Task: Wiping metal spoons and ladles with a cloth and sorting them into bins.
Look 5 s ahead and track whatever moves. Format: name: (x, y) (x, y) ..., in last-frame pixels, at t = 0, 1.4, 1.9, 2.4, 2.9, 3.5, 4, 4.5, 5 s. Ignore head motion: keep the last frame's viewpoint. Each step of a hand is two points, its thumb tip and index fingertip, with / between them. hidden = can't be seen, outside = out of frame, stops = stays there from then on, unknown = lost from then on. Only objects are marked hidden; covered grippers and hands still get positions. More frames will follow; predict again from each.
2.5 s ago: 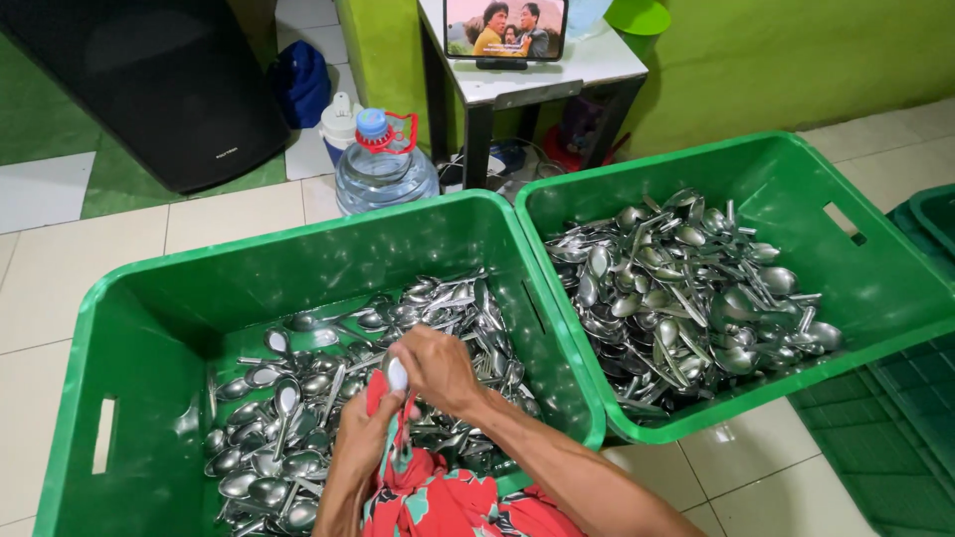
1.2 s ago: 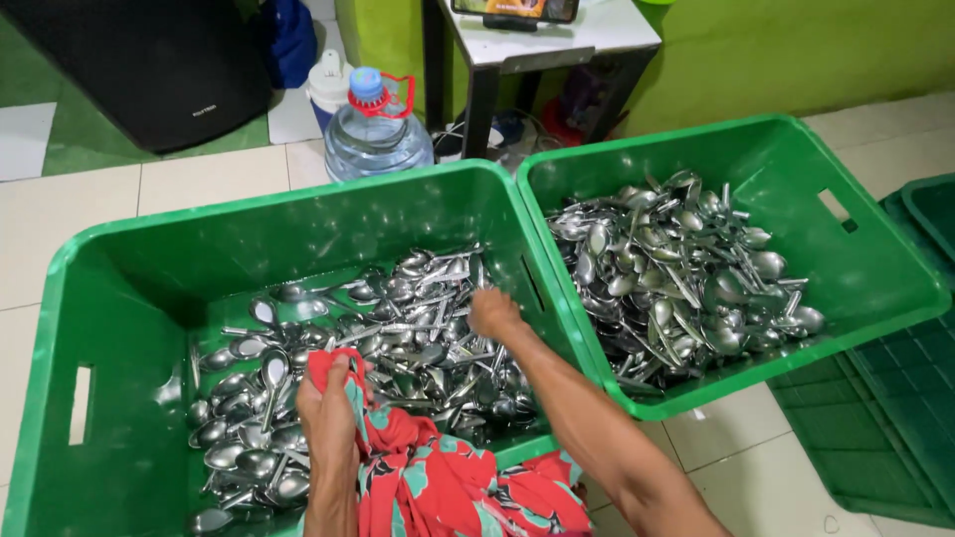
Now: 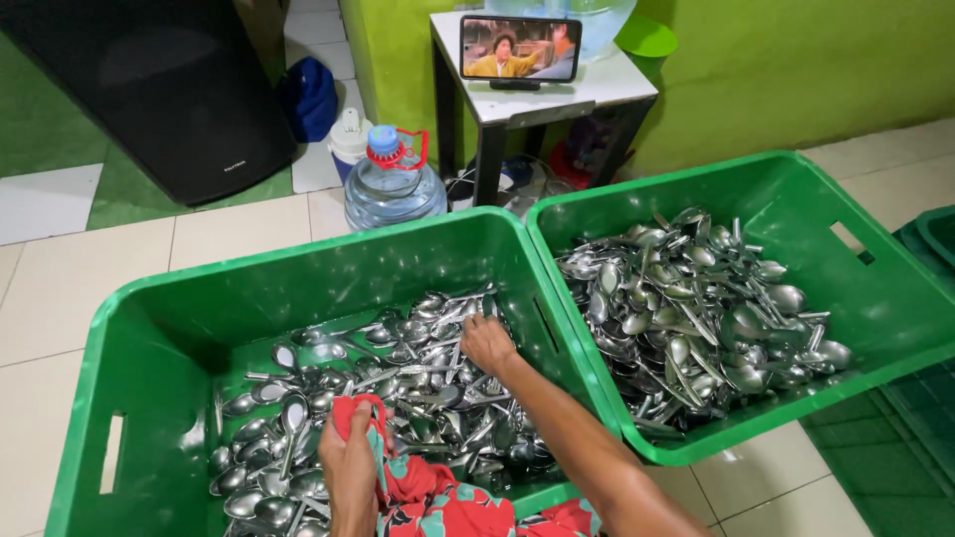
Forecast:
red and teal floral cloth: (425, 489) (437, 488) (430, 487) (421, 490) (417, 496) (403, 475) (404, 467) (404, 471) (430, 491)
metal spoon: hidden (448, 318) (436, 316) (361, 392) (360, 440) (361, 403) (378, 386) (376, 399) (365, 386)
left hand: (360, 404)/(368, 398) (367, 404)/(376, 417) (364, 400)/(380, 443) (334, 400)/(351, 395) (294, 418)/(308, 429) (270, 419)/(274, 448) (297, 417)/(304, 411) (289, 403)/(318, 423) (375, 387)/(374, 428)
right hand: (483, 347)/(476, 337) (462, 334)/(464, 321) (459, 338)/(460, 328) (391, 409)/(375, 399) (381, 446)/(379, 448) (414, 396)/(412, 406) (424, 380)/(418, 391) (410, 391)/(410, 405) (411, 380)/(415, 403)

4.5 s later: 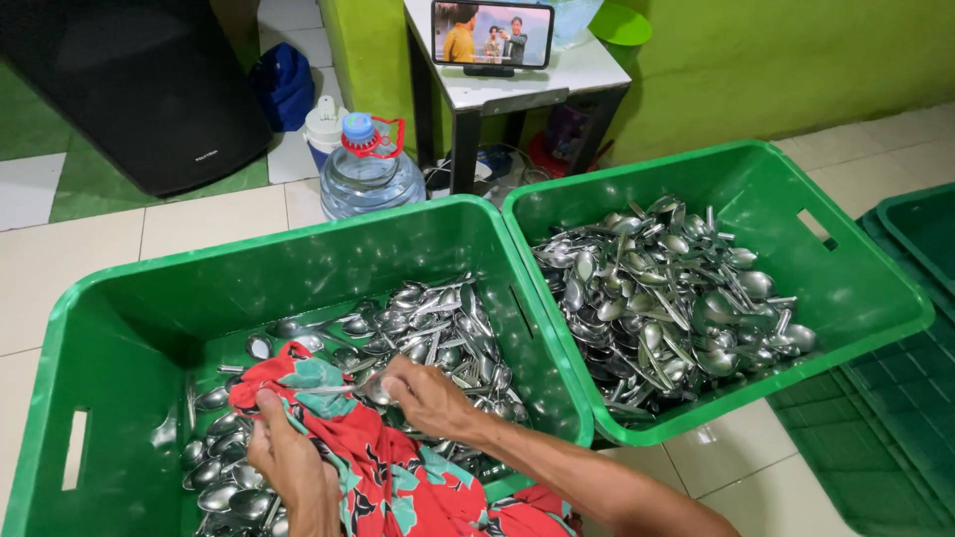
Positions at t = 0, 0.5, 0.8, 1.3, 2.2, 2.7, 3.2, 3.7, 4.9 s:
red and teal floral cloth: (380, 459) (407, 479) (415, 490) (416, 489) (394, 468) (387, 469) stops
metal spoon: (352, 389) (342, 376) (388, 386) (423, 362) (364, 367) (347, 394) (350, 379) (358, 363) (360, 402)
left hand: (264, 393)/(293, 413) (352, 378)/(350, 418) (392, 393)/(405, 413) (395, 406)/(389, 400) (308, 385)/(331, 379) (305, 388)/(302, 399) (300, 390)/(322, 374) (291, 402)/(308, 391) (289, 395)/(324, 429)
right hand: (387, 381)/(387, 395) (387, 370)/(392, 393) (397, 340)/(387, 351) (429, 306)/(420, 336) (394, 379)/(378, 372) (377, 401)/(357, 384) (384, 387)/(396, 397) (393, 375)/(392, 377) (386, 404)/(389, 416)

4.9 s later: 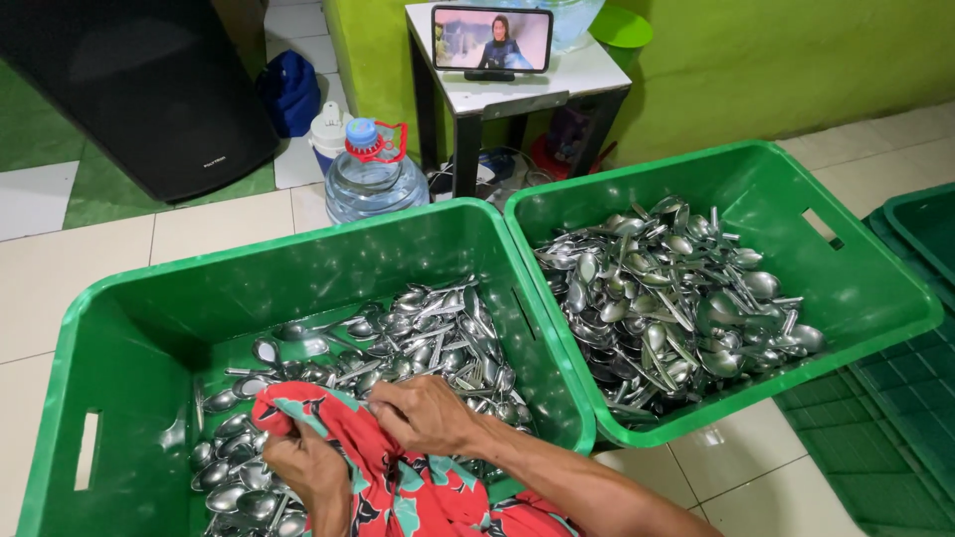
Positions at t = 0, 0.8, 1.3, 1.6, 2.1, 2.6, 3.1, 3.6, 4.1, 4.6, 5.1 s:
metal spoon: (358, 404) (365, 369) (373, 353) (375, 354) (366, 378) (354, 409) (357, 401) (357, 362) (367, 389) (352, 405) (374, 374)
left hand: (288, 399)/(324, 431) (304, 406)/(318, 394) (349, 393)/(372, 403) (316, 396)/(353, 436) (344, 396)/(338, 394) (300, 386)/(319, 448) (309, 382)/(343, 394) (295, 394)/(328, 381) (340, 389)/(335, 381) (287, 403)/(300, 398) (369, 391)/(375, 422)
right hand: (384, 405)/(388, 418) (395, 373)/(398, 381) (395, 366)/(403, 380) (396, 364)/(402, 378) (385, 387)/(396, 405) (368, 407)/(391, 419) (369, 400)/(384, 419) (390, 378)/(382, 386) (385, 393)/(387, 402) (369, 411)/(374, 424) (376, 371)/(375, 374)

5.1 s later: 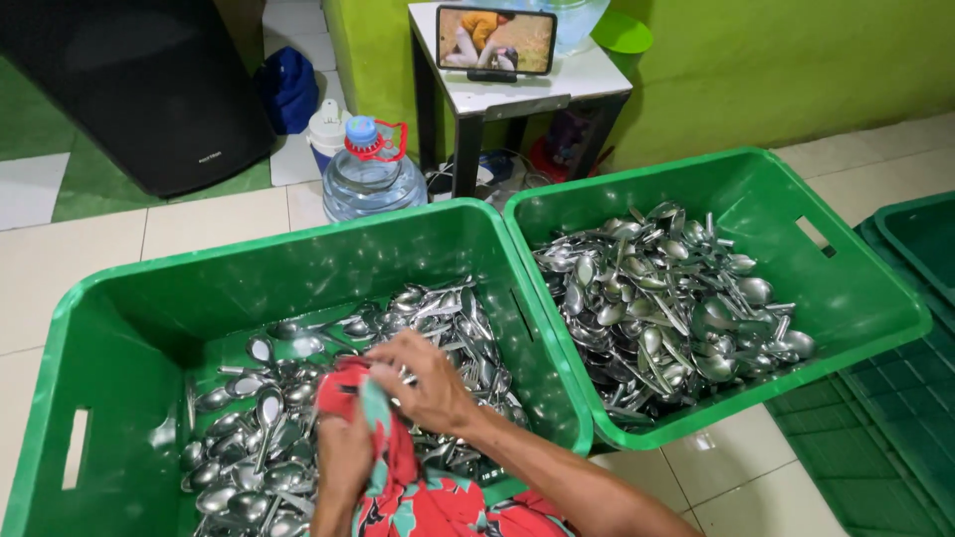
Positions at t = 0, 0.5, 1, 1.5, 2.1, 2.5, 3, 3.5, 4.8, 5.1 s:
red and teal floral cloth: (400, 477) (405, 484) (405, 482) (388, 473) (381, 475) (388, 480) (385, 481) (402, 492) (395, 499) (395, 498)
metal spoon: (373, 376) (384, 361) (378, 341) (384, 329) (382, 407) (364, 408) (356, 389) hidden hidden hidden
left hand: (367, 393)/(374, 424) (397, 406)/(419, 423) (390, 398)/(403, 447) (320, 390)/(334, 374) (281, 403)/(324, 435) (321, 399)/(332, 430) (321, 394)/(338, 424) (385, 404)/(404, 439) (309, 410)/(329, 416) (305, 415)/(330, 425)
right hand: (376, 373)/(375, 376) (389, 327)/(393, 352) (377, 359)/(370, 376) (398, 344)/(386, 349) (381, 395)/(384, 414) (370, 413)/(376, 421) (356, 395)/(375, 420) (372, 362)/(372, 385) (462, 304)/(456, 303) (487, 374)/(482, 366)

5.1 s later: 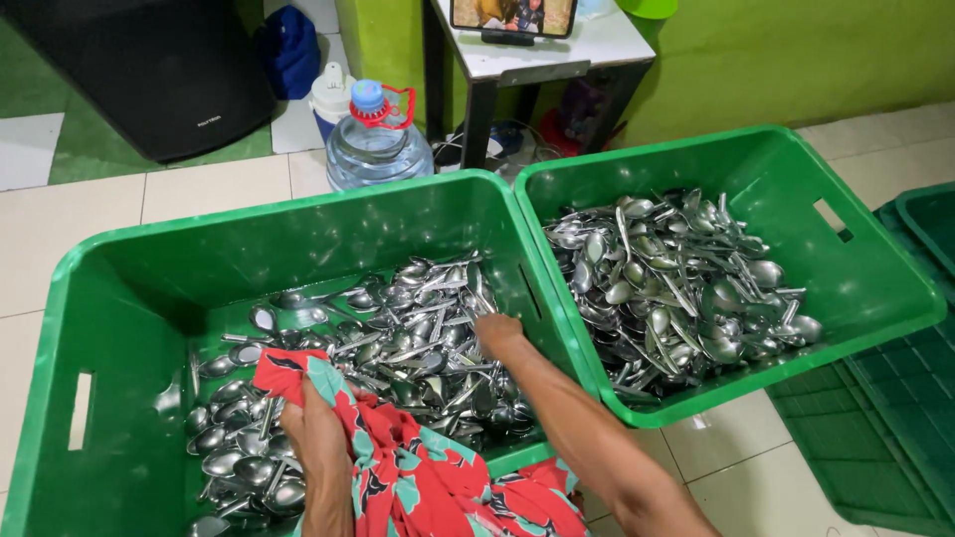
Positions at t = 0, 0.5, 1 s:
right hand: (490, 343)/(486, 335) (462, 302)/(463, 307) (478, 276)/(472, 277)

